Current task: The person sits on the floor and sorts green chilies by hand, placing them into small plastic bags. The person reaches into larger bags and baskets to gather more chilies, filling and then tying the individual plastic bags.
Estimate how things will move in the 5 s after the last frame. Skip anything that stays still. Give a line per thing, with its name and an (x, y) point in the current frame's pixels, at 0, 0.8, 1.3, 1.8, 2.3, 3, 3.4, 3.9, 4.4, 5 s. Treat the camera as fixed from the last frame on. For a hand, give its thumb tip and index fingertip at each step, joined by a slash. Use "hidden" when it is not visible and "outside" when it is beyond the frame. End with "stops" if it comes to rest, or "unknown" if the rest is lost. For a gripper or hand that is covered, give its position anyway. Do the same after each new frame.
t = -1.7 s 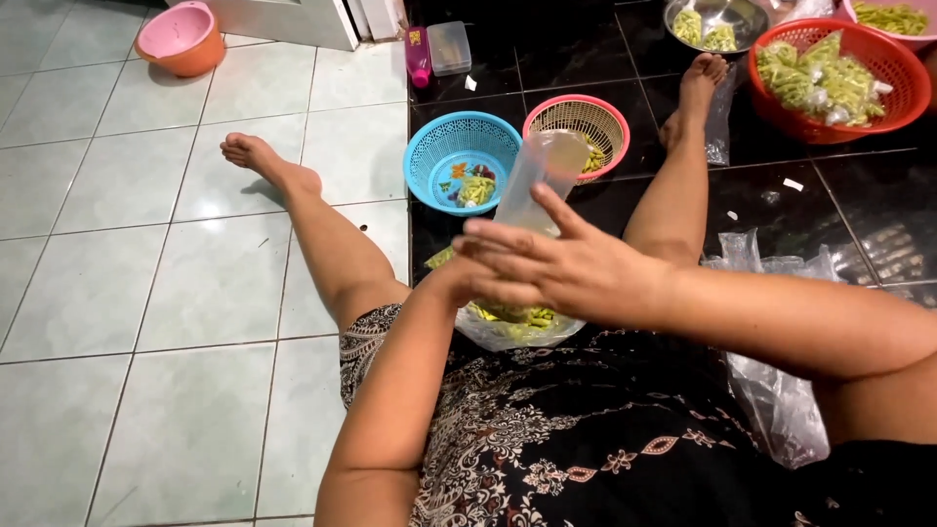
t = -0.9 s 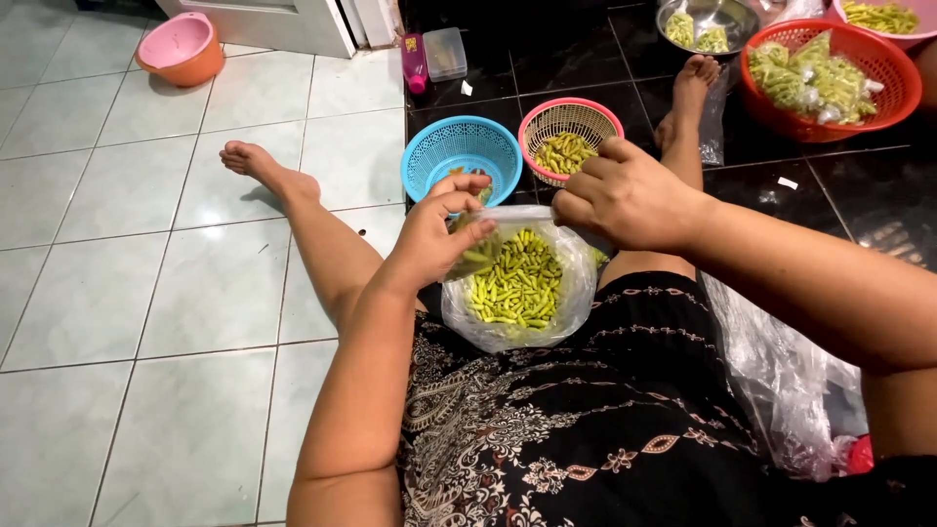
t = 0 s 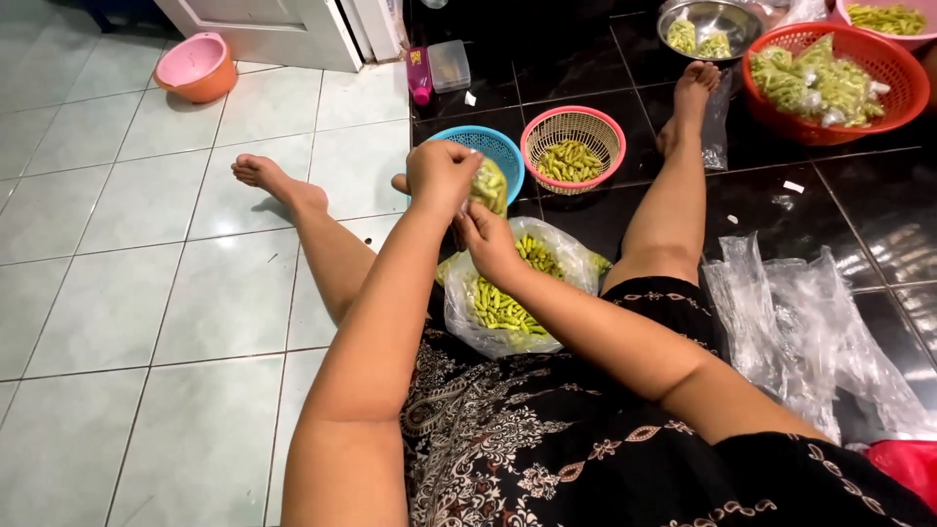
small clear bag of green chilies: (488, 186) (510, 271) (499, 280) (507, 285) (527, 300) (508, 292) (512, 287) (503, 272) (516, 281) (509, 199)
left hand: (499, 153)/(498, 158) (492, 220)/(487, 221) (508, 248)/(500, 242) (525, 268)/(515, 258) (539, 281)/(532, 267) (502, 262)/(504, 261) (508, 268)/(510, 264) (516, 279)/(507, 252) (527, 272)/(521, 273) (435, 249)/(423, 244)
right hand: (452, 222)/(462, 222) (519, 209)/(529, 213) (510, 223)/(517, 220) (568, 221)/(526, 212) (538, 267)/(531, 259) (522, 272)/(521, 272) (513, 276)/(521, 277) (511, 262)/(519, 264) (524, 268)/(531, 274) (513, 194)/(518, 196)

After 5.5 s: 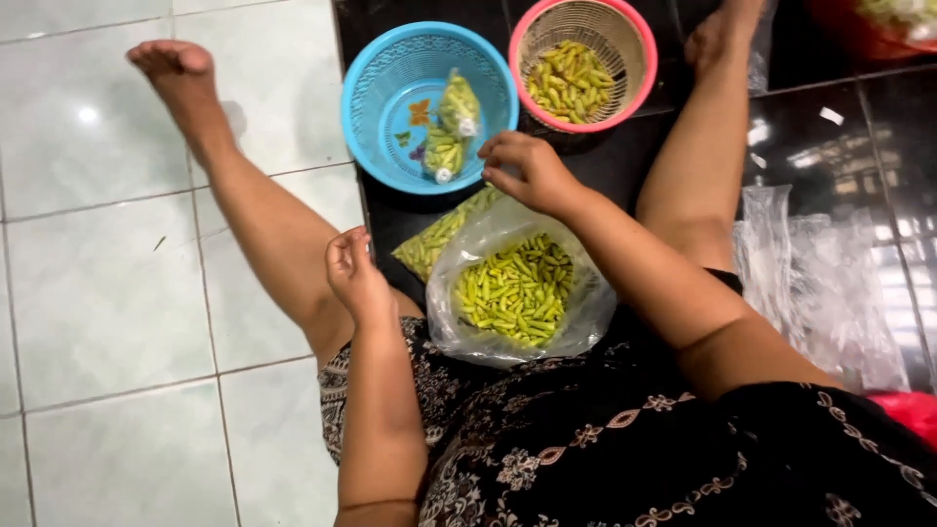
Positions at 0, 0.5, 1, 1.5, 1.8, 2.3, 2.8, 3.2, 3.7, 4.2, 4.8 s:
small clear plastic bag: hidden (777, 263) (763, 222) (580, 334) (566, 344) (603, 325) (622, 392) (593, 361) (513, 342) (507, 324) (514, 316)
left hand: (333, 241)/(336, 241) (345, 239)/(347, 233) (352, 244)/(354, 242) (543, 358)/(523, 274) (521, 349)/(511, 307) (553, 329)/(553, 328) (580, 383)/(578, 397) (580, 407)/(575, 417) (521, 347)/(527, 332) (509, 332)/(519, 328) (522, 332)/(508, 309)
right hand: (491, 166)/(493, 169) (755, 270)/(765, 267) (776, 241)/(778, 243) (631, 328)/(635, 326) (606, 324)/(615, 305) (619, 340)/(645, 278) (626, 382)/(643, 378) (617, 388)/(631, 377) (556, 322)/(560, 312) (551, 331)/(548, 323) (544, 329)/(547, 319)

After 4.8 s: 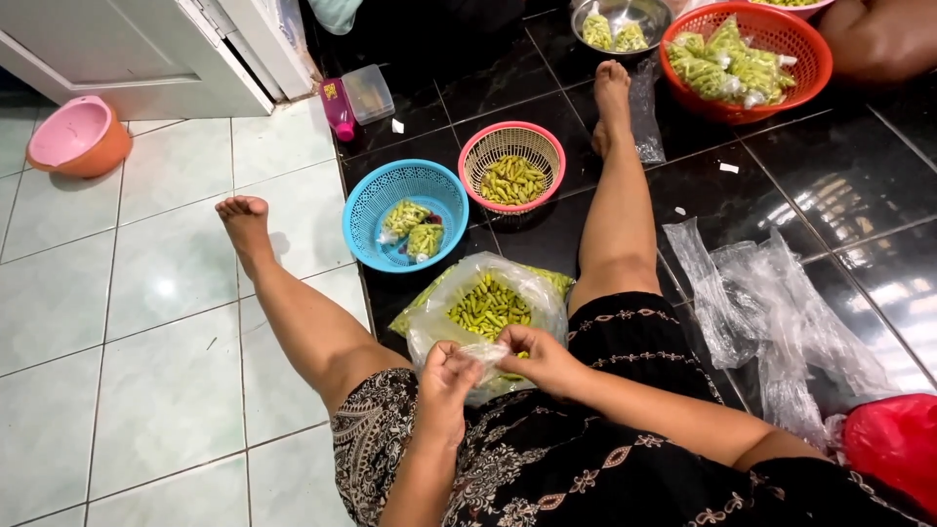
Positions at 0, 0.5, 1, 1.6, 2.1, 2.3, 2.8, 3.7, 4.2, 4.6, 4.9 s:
small clear plastic bag: (468, 354) (478, 360) (481, 343) (433, 353) (427, 357) (431, 353) (427, 353) (439, 358) stops
large open bag of green chilies: (488, 312) (488, 312) (488, 312) (488, 312) (488, 312) (481, 338) (472, 327) (467, 329) (472, 326) (476, 334) (476, 334)
left hand: (477, 367)/(466, 350) (472, 359)/(464, 357) (464, 352)/(460, 350) (415, 361)/(422, 346) (409, 367)/(409, 350) (413, 367)/(414, 351) (413, 368)/(413, 350) (428, 372)/(422, 355) (417, 372)/(414, 356) (423, 377)/(419, 362) (423, 377)/(419, 361)
right hand: (500, 366)/(501, 356) (499, 364)/(499, 352) (493, 359)/(498, 341) (499, 345)/(492, 324) (553, 386)/(542, 378) (546, 378)/(539, 373) (514, 358)/(508, 354) (447, 317)/(417, 295) (458, 397)/(466, 393) (482, 365)/(460, 310) (494, 368)/(457, 319)

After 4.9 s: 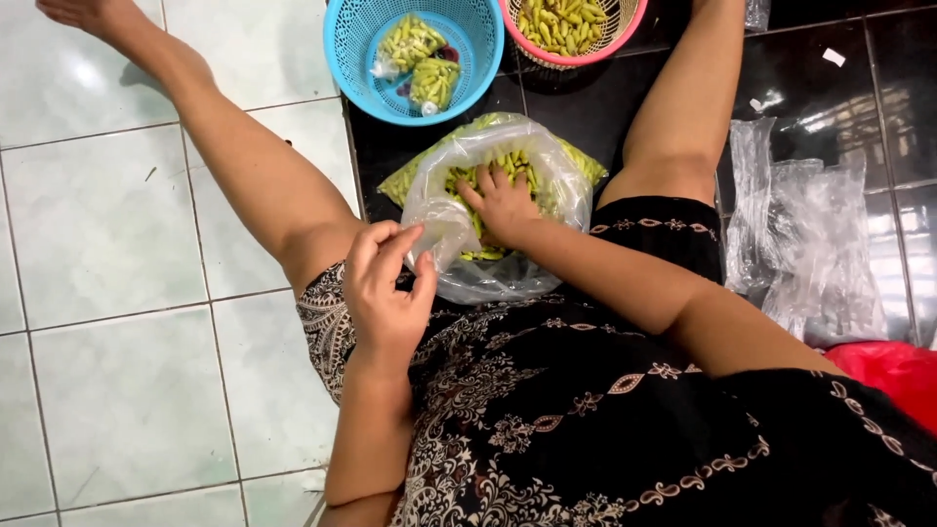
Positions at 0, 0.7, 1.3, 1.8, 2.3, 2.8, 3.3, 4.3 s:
small clear plastic bag: (444, 234) (456, 243) (463, 241) (473, 234) (501, 236) (500, 233) (497, 248) (449, 231)
handful of green chilies: hidden hidden (518, 176) (533, 185) (524, 187) (514, 191) (496, 223) (449, 232)
left hand: (425, 251)/(422, 231) (439, 260)/(438, 238) (451, 258)/(447, 238) (466, 251)/(458, 230) (500, 242)/(485, 225) (499, 246)/(485, 225) (487, 246)/(478, 223) (438, 249)/(429, 221)
right hand: (488, 237)/(458, 175) (495, 234)/(481, 200) (506, 179)/(499, 167) (545, 148)/(524, 154) (538, 170)/(529, 161) (535, 198)/(526, 195) (562, 235)/(522, 241) (512, 195)/(513, 196)

